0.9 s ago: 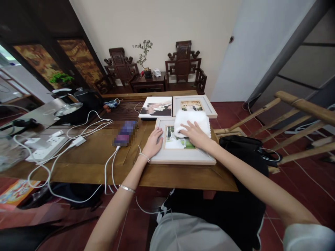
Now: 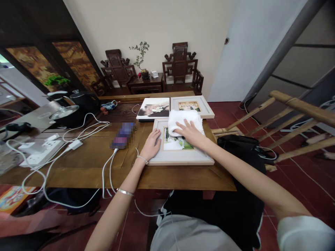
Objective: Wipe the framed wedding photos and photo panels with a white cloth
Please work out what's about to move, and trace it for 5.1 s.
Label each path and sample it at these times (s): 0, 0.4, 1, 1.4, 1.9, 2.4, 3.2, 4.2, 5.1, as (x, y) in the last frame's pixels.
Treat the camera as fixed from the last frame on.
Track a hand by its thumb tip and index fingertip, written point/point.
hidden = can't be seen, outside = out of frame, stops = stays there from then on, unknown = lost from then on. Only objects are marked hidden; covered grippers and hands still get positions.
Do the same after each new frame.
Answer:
folded white cloth: (186, 123) (189, 151) (178, 122) (182, 151) (173, 126) (168, 118) (215, 137) (220, 151) (198, 131)
left hand: (160, 139)/(163, 132) (159, 139)/(163, 132) (159, 139)/(164, 132) (160, 136)/(163, 132) (158, 134)/(159, 127) (157, 140)/(165, 135) stops
right hand: (188, 133)/(173, 130) (196, 163)/(174, 164) (179, 132)/(165, 131) (190, 165)/(169, 166) (164, 136)/(161, 136) (161, 126)/(160, 127) (211, 148)/(203, 151) (221, 164)/(204, 166) (193, 141)/(187, 141)

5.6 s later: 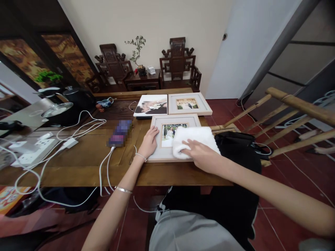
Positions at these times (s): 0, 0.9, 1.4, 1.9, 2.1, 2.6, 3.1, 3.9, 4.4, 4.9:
folded white cloth: (194, 142) (194, 150) (186, 119) (193, 150) (188, 140) (185, 127) (183, 142) (183, 149) (178, 117) (178, 145)
right hand: (196, 154)/(180, 151) (198, 164)/(179, 164) (186, 128)/(176, 127) (199, 163)/(181, 166) (194, 153)/(176, 152) (187, 137)/(174, 137) (190, 155)/(171, 154) (189, 160)/(170, 163) (176, 127)/(167, 127) (182, 157)/(165, 159)

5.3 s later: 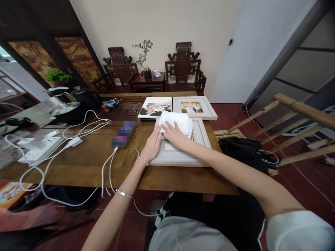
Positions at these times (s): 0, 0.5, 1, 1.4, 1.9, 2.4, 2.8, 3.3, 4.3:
folded white cloth: (175, 125) (176, 145) (173, 112) (182, 117) (213, 124) (211, 125) (219, 142) (195, 150) (176, 151)
left hand: (161, 134)/(162, 126) (159, 133)/(162, 127) (158, 139)/(166, 135) (157, 142)/(167, 137) (157, 141)/(166, 135) (159, 140)/(164, 131) (158, 140)/(164, 132) (158, 140)/(164, 132) (159, 134)/(163, 130)
right hand: (166, 135)/(162, 134) (176, 160)/(164, 161) (169, 123)/(164, 124) (176, 126)/(174, 128) (208, 134)/(201, 137) (210, 135)/(200, 135) (218, 155)/(204, 155) (192, 166)/(182, 165) (171, 166)/(164, 165)

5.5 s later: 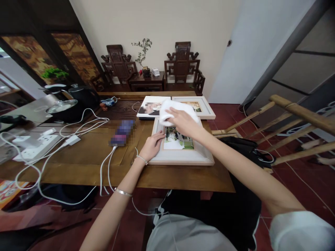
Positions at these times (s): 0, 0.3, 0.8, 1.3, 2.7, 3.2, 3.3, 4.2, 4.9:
folded white cloth: (180, 114) (165, 121) (193, 119) (197, 121) (195, 150) (190, 121) (191, 125) (188, 120) (187, 142)
left hand: (162, 139)/(168, 137) (159, 139)/(168, 138) (155, 143)/(166, 137) (156, 139)/(163, 133) (156, 140)/(164, 135) (155, 140)/(164, 134) (156, 140)/(164, 135) (160, 139)/(163, 131) (159, 139)/(163, 132)
right hand: (178, 122)/(166, 121) (158, 131)/(156, 131) (189, 126)/(183, 129) (197, 130)/(187, 128) (199, 163)/(181, 160) (192, 132)/(179, 127) (192, 135)/(179, 132) (189, 132)/(177, 126) (192, 155)/(174, 150)

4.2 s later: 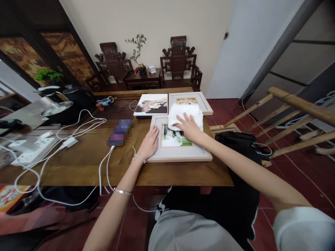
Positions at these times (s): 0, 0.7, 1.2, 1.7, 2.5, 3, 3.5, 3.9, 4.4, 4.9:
folded white cloth: (185, 117) (185, 139) (183, 124) (181, 143) (183, 148) (172, 122) (182, 142) (206, 128) (176, 115) (207, 127)
right hand: (187, 129)/(174, 124) (190, 151)/(172, 148) (183, 135)/(171, 133) (186, 155)/(167, 153) (190, 161)/(169, 162) (167, 132)/(161, 134) (182, 155)/(167, 155) (207, 137)/(191, 137) (170, 123)/(167, 124) (208, 139)/(194, 139)

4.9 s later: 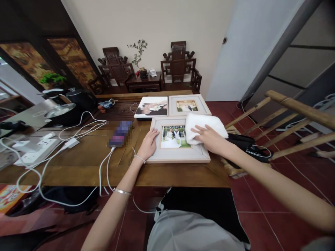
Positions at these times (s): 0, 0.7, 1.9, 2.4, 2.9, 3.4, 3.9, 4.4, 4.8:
folded white cloth: (205, 129) (202, 123) (194, 136) (187, 129) (188, 134) (186, 130) (187, 139) (182, 126) (182, 130)
right hand: (207, 140)/(193, 140) (204, 133)/(191, 132) (193, 148)/(181, 147) (191, 141)/(175, 136) (188, 148)/(176, 144) (189, 142)/(173, 137) (190, 152)/(175, 150) (184, 138)/(169, 133) (184, 140)/(169, 138)

